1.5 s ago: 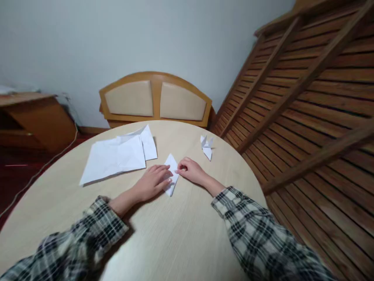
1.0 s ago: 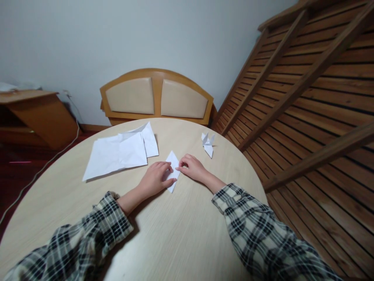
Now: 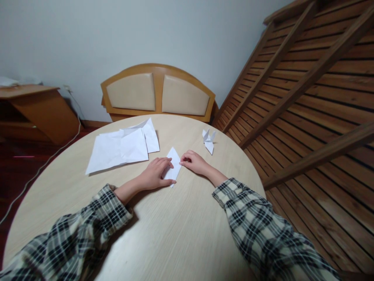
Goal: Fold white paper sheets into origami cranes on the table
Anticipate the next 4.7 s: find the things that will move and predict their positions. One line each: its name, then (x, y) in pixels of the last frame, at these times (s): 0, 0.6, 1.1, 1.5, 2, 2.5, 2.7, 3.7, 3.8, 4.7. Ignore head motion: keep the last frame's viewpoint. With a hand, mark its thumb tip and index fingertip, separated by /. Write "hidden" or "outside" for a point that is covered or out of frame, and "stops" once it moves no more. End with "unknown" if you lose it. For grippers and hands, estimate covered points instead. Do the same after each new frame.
left hand: (175, 183)/(173, 170) (175, 183)/(176, 165) (175, 183)/(176, 165) (175, 182)/(176, 165) (176, 183)/(176, 163) (173, 175)/(171, 157) (170, 170)/(164, 159) (168, 168)/(161, 161) (167, 166)/(162, 161) (166, 165)/(167, 165)

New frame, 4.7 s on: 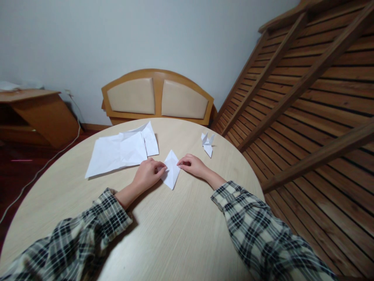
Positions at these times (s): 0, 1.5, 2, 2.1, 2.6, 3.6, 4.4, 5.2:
left hand: (165, 168)/(166, 169) (156, 170)/(167, 171) (161, 174)/(170, 176) (163, 176)/(171, 177) (168, 176)/(171, 173) (169, 174)/(169, 164) (167, 171)/(172, 171) (172, 180)/(173, 169)

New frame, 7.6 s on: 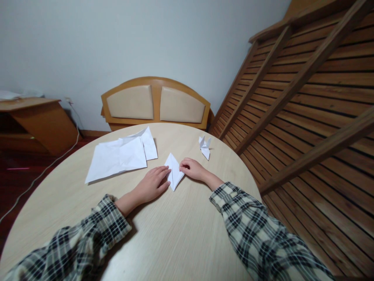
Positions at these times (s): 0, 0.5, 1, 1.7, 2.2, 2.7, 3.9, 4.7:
left hand: (169, 183)/(172, 171) (171, 182)/(172, 171) (174, 185)/(171, 169) (167, 174)/(168, 168) (157, 175)/(164, 174) (163, 177)/(171, 173) (170, 182)/(168, 174) (167, 176)/(163, 178)
right hand: (180, 169)/(180, 172) (177, 171)/(183, 172) (176, 173)/(181, 175) (176, 174)/(182, 175) (177, 174)/(181, 173) (178, 172)/(177, 170) (178, 172)/(177, 171) (180, 184)/(175, 176)

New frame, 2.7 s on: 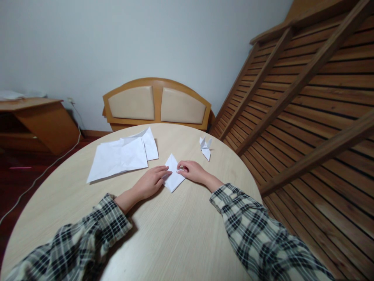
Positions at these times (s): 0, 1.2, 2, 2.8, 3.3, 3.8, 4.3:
left hand: (164, 177)/(172, 173) (171, 182)/(169, 174) (168, 176)/(164, 178) (166, 172)/(166, 174) (170, 180)/(169, 171) (163, 176)/(167, 170) (164, 170)/(166, 171)
right hand: (178, 172)/(177, 170) (178, 172)/(177, 171) (181, 184)/(176, 176) (182, 178)/(176, 176) (181, 174)/(174, 172) (181, 173)/(173, 171) (179, 169)/(178, 173)

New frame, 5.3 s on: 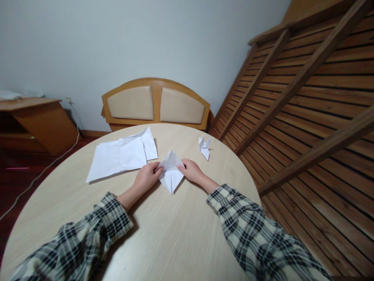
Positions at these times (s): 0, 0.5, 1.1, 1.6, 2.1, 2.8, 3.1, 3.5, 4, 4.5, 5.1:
left hand: (163, 167)/(162, 172) (162, 167)/(162, 172) (165, 164)/(163, 170) (166, 160)/(161, 169) (165, 158)/(162, 170) (165, 166)/(169, 168) (167, 168)/(169, 172) (169, 170)/(164, 173) stops

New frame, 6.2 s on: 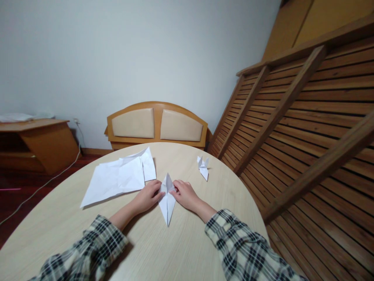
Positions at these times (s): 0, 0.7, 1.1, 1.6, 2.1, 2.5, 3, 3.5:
partly folded white origami paper: (167, 198) (168, 199) (167, 199) (168, 201) (167, 206) (166, 211) (165, 207) (173, 192)
left hand: (165, 192)/(161, 196) (165, 194)/(161, 196) (166, 185)/(161, 196) (167, 183)/(161, 196) (165, 183)/(164, 187) (165, 181)/(165, 186) (159, 176)/(162, 177) (166, 185)/(161, 192)
right hand: (171, 193)/(173, 191) (173, 195)/(175, 194) (171, 190)/(177, 194) (171, 186)/(175, 193) (168, 191)/(171, 196) (166, 195)/(169, 199) (167, 191)/(173, 197) (179, 178)/(180, 184)

